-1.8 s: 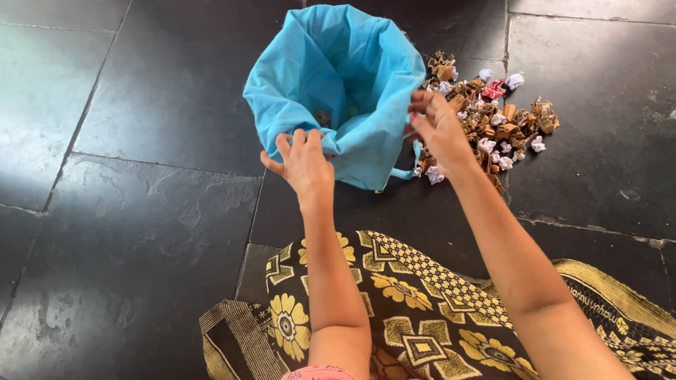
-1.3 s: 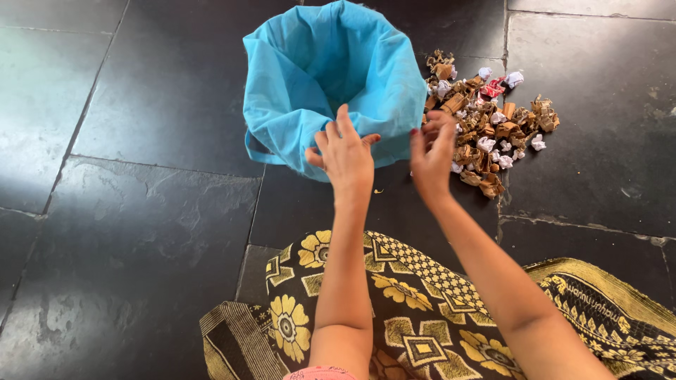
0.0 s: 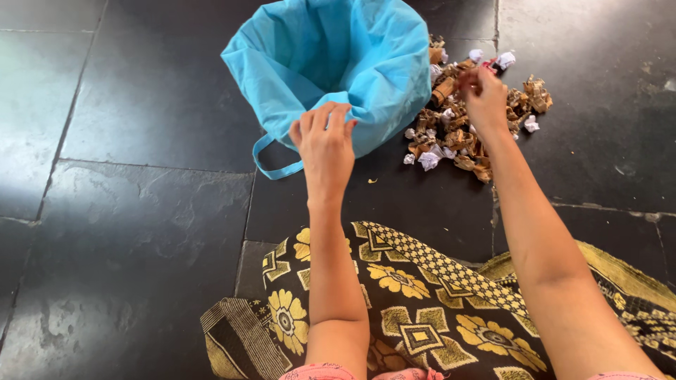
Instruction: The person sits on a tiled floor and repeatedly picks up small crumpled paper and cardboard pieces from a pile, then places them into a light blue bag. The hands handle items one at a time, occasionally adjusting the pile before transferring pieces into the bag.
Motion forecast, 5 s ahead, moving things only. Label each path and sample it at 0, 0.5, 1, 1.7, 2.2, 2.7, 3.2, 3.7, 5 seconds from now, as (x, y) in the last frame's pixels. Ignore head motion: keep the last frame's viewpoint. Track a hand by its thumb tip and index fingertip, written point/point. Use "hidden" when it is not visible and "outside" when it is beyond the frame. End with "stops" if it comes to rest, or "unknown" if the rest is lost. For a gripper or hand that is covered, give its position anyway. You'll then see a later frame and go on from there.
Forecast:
small black scrap: hidden hidden hidden (439, 135) (441, 127) (433, 131) (425, 63) hidden hidden
left hand: (354, 123)/(347, 107) (413, 142)/(422, 129) (413, 134)/(422, 117) (434, 140)/(433, 134) (430, 136)/(433, 130) (428, 138)/(423, 136) (404, 119)/(400, 122) (404, 122)/(399, 125) (404, 134)/(408, 120)
right hand: (462, 79)/(458, 80) (453, 135)/(450, 131) (425, 138)/(431, 129) (443, 139)/(439, 129) (445, 135)/(444, 123) (433, 146)/(436, 124) (427, 73)/(425, 44) (437, 122)/(431, 113) (434, 121)/(425, 112)

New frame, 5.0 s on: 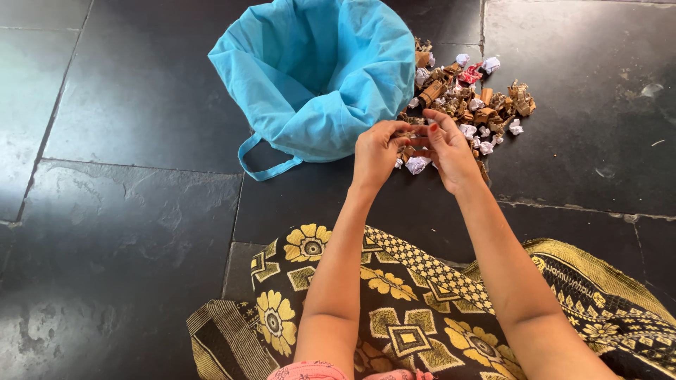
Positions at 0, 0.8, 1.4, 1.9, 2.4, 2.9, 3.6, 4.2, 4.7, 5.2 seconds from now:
crumpled brown cardboard piece: hidden hidden hidden hidden (465, 126) (454, 129) hidden hidden (444, 153) (392, 17)
left hand: (402, 138)/(407, 124) (418, 145)/(415, 125) (403, 162)/(399, 145) (394, 156)/(368, 124) (387, 157)/(372, 130) (398, 171)/(387, 149) (392, 171)/(383, 144) (383, 170)/(373, 152) stops
right hand: (433, 125)/(423, 115) (451, 123)/(442, 122) (478, 125)/(485, 106) (477, 114)/(469, 122) (460, 126)/(460, 118) (460, 121)/(462, 114) (410, 134)/(403, 124) (382, 187)/(381, 181) (455, 130)/(447, 145) (429, 49)/(430, 32)

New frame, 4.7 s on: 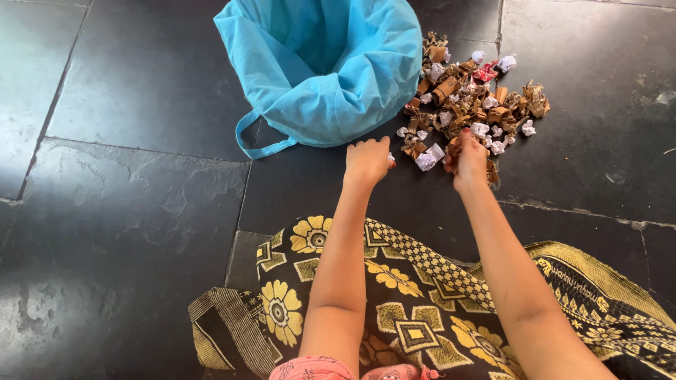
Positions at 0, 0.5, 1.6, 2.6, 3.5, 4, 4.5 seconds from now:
crumpled brown cardboard piece: (454, 151) (414, 10) hidden hidden hidden hidden hidden
left hand: (394, 165)/(383, 145) (395, 164)/(384, 148) (397, 164)/(389, 148) (417, 133)/(414, 128) (409, 137)/(421, 119) (448, 156)/(443, 125) (436, 156)/(432, 130)
right hand: (467, 129)/(458, 143) (450, 43)/(452, 26) (429, 146)/(420, 155) (453, 121)/(427, 118) (424, 135)/(415, 132) (437, 134)/(421, 130) (462, 134)/(455, 133)

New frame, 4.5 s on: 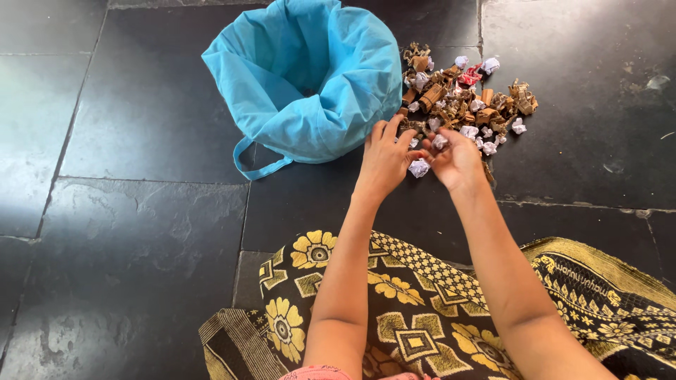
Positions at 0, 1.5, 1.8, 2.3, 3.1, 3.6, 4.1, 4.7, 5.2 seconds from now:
small white paper ball: hidden hidden hidden hidden (411, 146) (407, 147) (376, 118) (295, 87) (295, 87)
left hand: (420, 156)/(413, 131) (405, 170)/(402, 155) (406, 171)/(404, 159) (425, 172)/(430, 143) (392, 148)/(401, 129) (409, 140)/(400, 142) (373, 126)/(375, 104) (390, 127)/(386, 104) (380, 166)/(380, 155)
right hand: (445, 132)/(439, 131) (443, 176)/(443, 161) (435, 180)/(440, 171) (426, 154)/(432, 146) (443, 156)/(442, 151) (442, 160)/(439, 152) (448, 154)/(445, 148) (473, 141)/(469, 137) (442, 167)/(442, 161)

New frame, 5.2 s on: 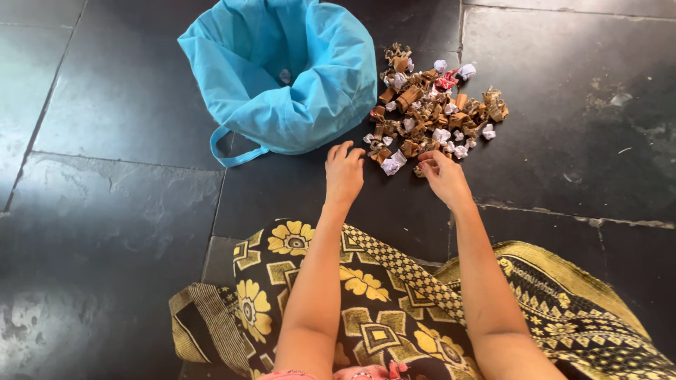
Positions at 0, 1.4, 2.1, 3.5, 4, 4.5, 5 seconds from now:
bunch of brown cardboard scraps: (421, 169) (376, 161) (377, 162) (416, 171) (404, 153) (406, 148) (422, 159)
left hand: (363, 161)/(364, 150) (365, 136)/(384, 136) (380, 148)/(381, 133) (383, 139)/(400, 135) (407, 160)/(407, 153) (399, 152)/(400, 142) (378, 140)/(382, 137)
right hand: (423, 165)/(424, 160) (392, 160)/(383, 144) (382, 159)/(396, 134) (438, 142)/(421, 155) (411, 148)/(403, 138) (433, 146)/(432, 144) (441, 146)/(435, 146)

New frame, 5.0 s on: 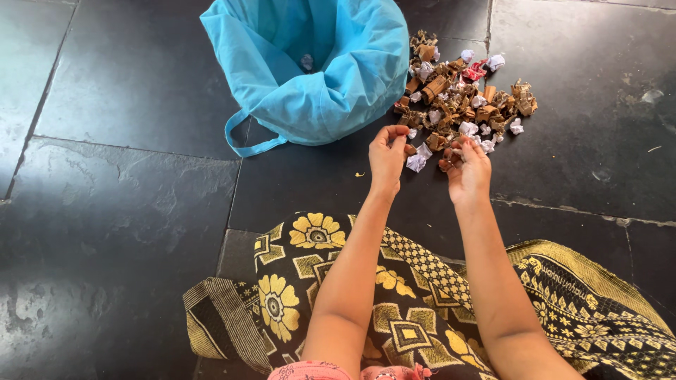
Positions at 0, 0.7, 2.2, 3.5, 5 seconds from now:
larger crumpled white paper: (416, 163) (416, 163) (416, 163) (437, 145) (440, 147)
bunch of brown cardboard scraps: (452, 156) (323, 39) hidden hidden hidden
left hand: (405, 135)/(408, 132) (397, 136)/(402, 132) (417, 147)/(414, 140) (429, 150)/(431, 146) (434, 165)/(414, 139)
right hand: (468, 143)/(462, 142) (414, 37)/(417, 4) (420, 138)/(414, 145) (451, 133)/(434, 121) (426, 154)/(417, 145)

